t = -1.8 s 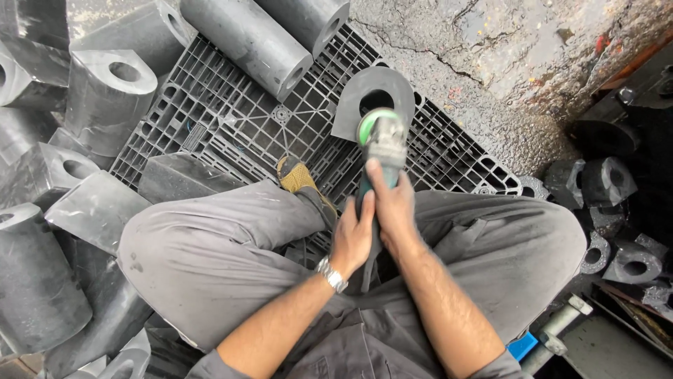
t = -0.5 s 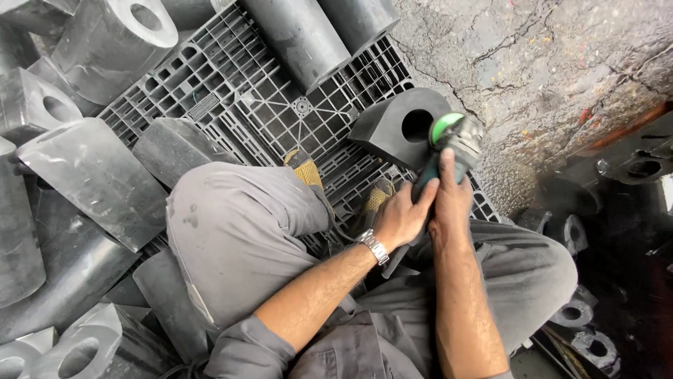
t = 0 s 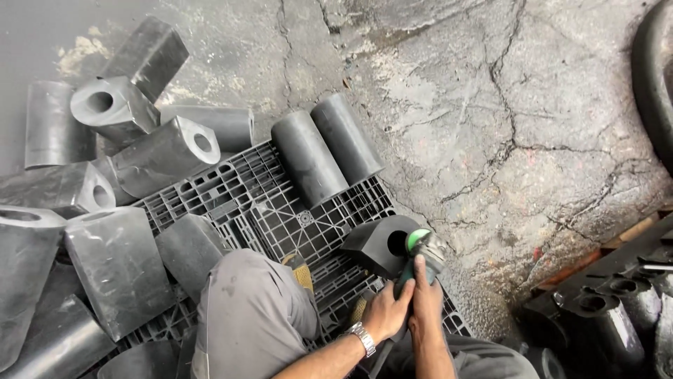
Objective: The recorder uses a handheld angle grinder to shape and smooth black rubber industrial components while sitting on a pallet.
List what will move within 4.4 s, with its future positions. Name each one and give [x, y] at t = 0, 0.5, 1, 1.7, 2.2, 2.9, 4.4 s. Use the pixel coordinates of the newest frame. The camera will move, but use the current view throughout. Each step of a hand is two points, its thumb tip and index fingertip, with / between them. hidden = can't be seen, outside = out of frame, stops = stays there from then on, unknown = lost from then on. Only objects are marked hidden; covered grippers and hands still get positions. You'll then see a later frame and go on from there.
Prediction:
teal angle grinder with green disc: [417, 270] [411, 268] [413, 247] [419, 251] [436, 279] [397, 241] [408, 253]
left hand: [409, 283]/[393, 286] [404, 281]/[388, 284] [402, 264]/[394, 276] [412, 265]/[400, 278] [429, 290]/[411, 295] [389, 260]/[373, 272] [395, 265]/[373, 275]
right hand: [420, 259]/[412, 263] [414, 256]/[409, 258] [411, 240]/[408, 245] [423, 240]/[417, 246] [447, 270]/[431, 273] [400, 236]/[392, 243] [410, 242]/[396, 245]

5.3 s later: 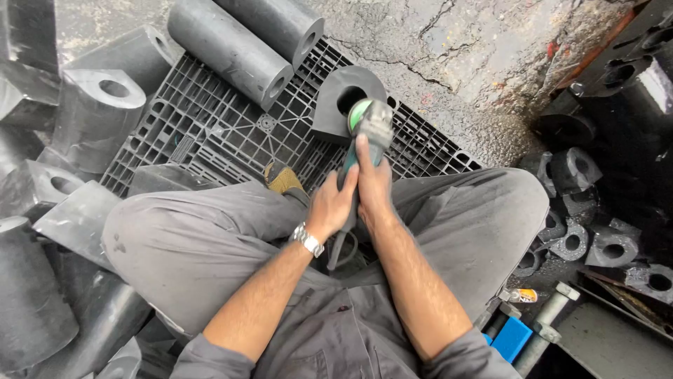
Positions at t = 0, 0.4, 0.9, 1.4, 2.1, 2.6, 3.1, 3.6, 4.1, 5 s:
teal angle grinder with green disc: [365, 149] [355, 161] [348, 166] [357, 157] [368, 146] [344, 140] [341, 152] [344, 164] [364, 173] [374, 161]
left hand: [353, 170]/[343, 181] [343, 184]/[337, 199] [339, 190]/[335, 200] [349, 181]/[337, 188] [363, 172]/[355, 184] [342, 164]/[342, 171] [346, 181]/[349, 188] [348, 193]/[342, 193] [364, 198]/[364, 198] [369, 191]/[374, 195]
right hand: [361, 139]/[354, 146] [345, 155]/[344, 163] [344, 161]/[342, 165] [350, 149]/[355, 158] [366, 139]/[362, 150] [334, 130]/[342, 136] [331, 145]/[345, 147] [332, 158]/[346, 155] [350, 163]/[363, 163] [356, 158]/[370, 158]

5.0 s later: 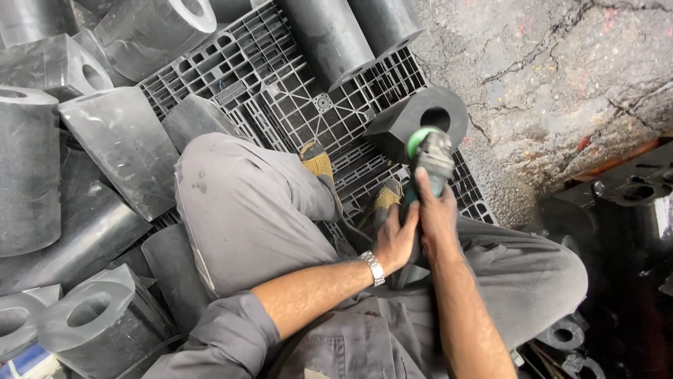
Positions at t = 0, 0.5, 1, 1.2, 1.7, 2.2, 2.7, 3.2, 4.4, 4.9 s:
teal angle grinder with green disc: [427, 179] [425, 173] [424, 158] [424, 163] [520, 200] [509, 196] [515, 195] [530, 198] [516, 191] [517, 182]
black D-shaped rubber block with hole: [419, 123] [419, 123] [419, 123] [419, 123] [419, 123] [419, 119] [407, 116] [407, 116] [343, 100] [329, 104]
left hand: [414, 204]/[406, 208] [413, 198]/[405, 206] [415, 186]/[407, 190] [419, 189]/[410, 195] [452, 136]/[436, 98] [437, 116]/[429, 81] [461, 174]/[455, 145] [356, 71]/[336, 47] [322, 100]/[297, 95] [338, 99]/[325, 83]
right hand: [418, 170]/[420, 174] [418, 161]/[423, 167] [419, 151]/[427, 157] [422, 154]/[428, 159] [546, 185]/[518, 185] [545, 185]/[508, 183] [559, 189]/[521, 179] [577, 195]/[537, 179] [565, 181]/[526, 170] [561, 175]/[519, 164]

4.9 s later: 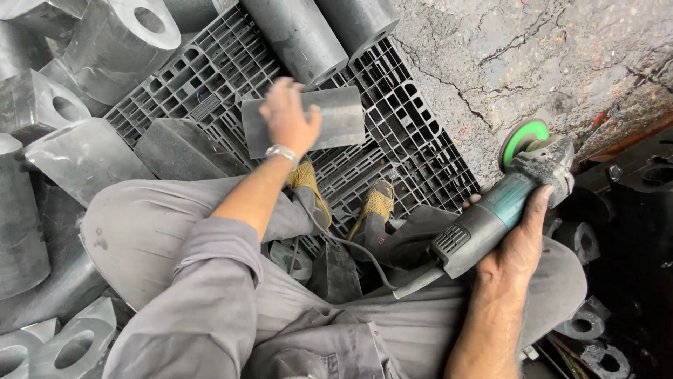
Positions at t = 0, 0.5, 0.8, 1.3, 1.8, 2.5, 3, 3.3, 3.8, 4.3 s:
teal angle grinder with green disc: [506, 200] [486, 202] [485, 218] [481, 211] [444, 205] [408, 196] [411, 199] [414, 199] [403, 191] [406, 192]
black D-shaped rubber block with hole: [307, 121] [294, 129] [325, 130] [394, 122] [400, 117] [384, 114] stops
left hand: [316, 114]/[301, 99] [363, 152]/[363, 138] [332, 161]/[345, 131] [372, 157]/[392, 131] [377, 137]/[395, 124] [389, 212]/[388, 220] [395, 217]/[392, 227] [395, 217]/[392, 227] [387, 212]/[388, 225] [388, 213]/[389, 231]
right hand: [553, 193]/[509, 178] [528, 192]/[486, 186] [530, 205]/[488, 192] [510, 198]/[483, 195] [430, 199]/[442, 190] [392, 192]/[403, 191] [394, 195]/[405, 193] [395, 194]/[407, 192] [384, 190]/[399, 185] [384, 190]/[399, 186]

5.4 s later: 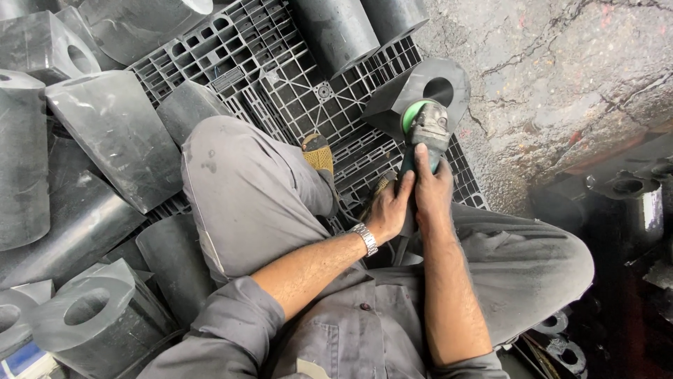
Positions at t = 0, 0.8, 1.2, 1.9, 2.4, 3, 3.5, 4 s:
teal angle grinder with green disc: [423, 154] [426, 147] [418, 143] [422, 137] [414, 127] [426, 127] [423, 153] [446, 174]
left hand: [411, 177]/[409, 190] [411, 172]/[410, 189] [405, 171]/[405, 185] [407, 163]/[405, 178] [401, 152]/[402, 167] [412, 156]/[410, 177] [414, 179]/[409, 188] [433, 194]/[422, 209]
right hand: [424, 147]/[423, 155] [423, 142]/[424, 150] [415, 139]/[418, 147] [417, 132]/[420, 141] [411, 120]/[413, 127] [426, 125]/[427, 133] [424, 149]/[424, 154] [455, 175]/[445, 176]

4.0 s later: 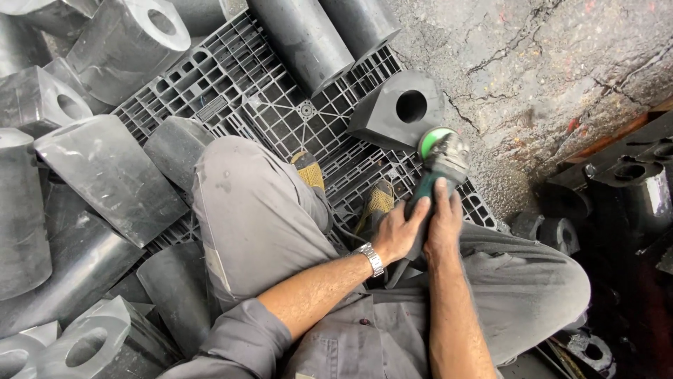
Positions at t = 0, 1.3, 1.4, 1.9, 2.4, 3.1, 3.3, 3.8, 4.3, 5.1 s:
teal angle grinder with green disc: [434, 181] [420, 135] [415, 134] [426, 133] [426, 127] [433, 134] [429, 136] [428, 147] [429, 134] [362, 164]
left hand: [421, 204]/[415, 217] [412, 160]/[417, 174] [409, 159]/[413, 170] [417, 154]/[420, 172] [416, 149]/[419, 168] [423, 151]/[415, 167] [415, 152]/[413, 172] [420, 163]/[412, 184] [421, 155]/[409, 177] [351, 184]/[351, 184]
right hand: [442, 183]/[434, 183] [419, 136]/[425, 135] [415, 135]/[423, 133] [423, 127]/[426, 129] [423, 122]/[427, 127] [437, 128]/[430, 135] [429, 130]/[427, 135] [438, 143]/[427, 150] [440, 136]/[424, 144] [358, 164]/[361, 166]

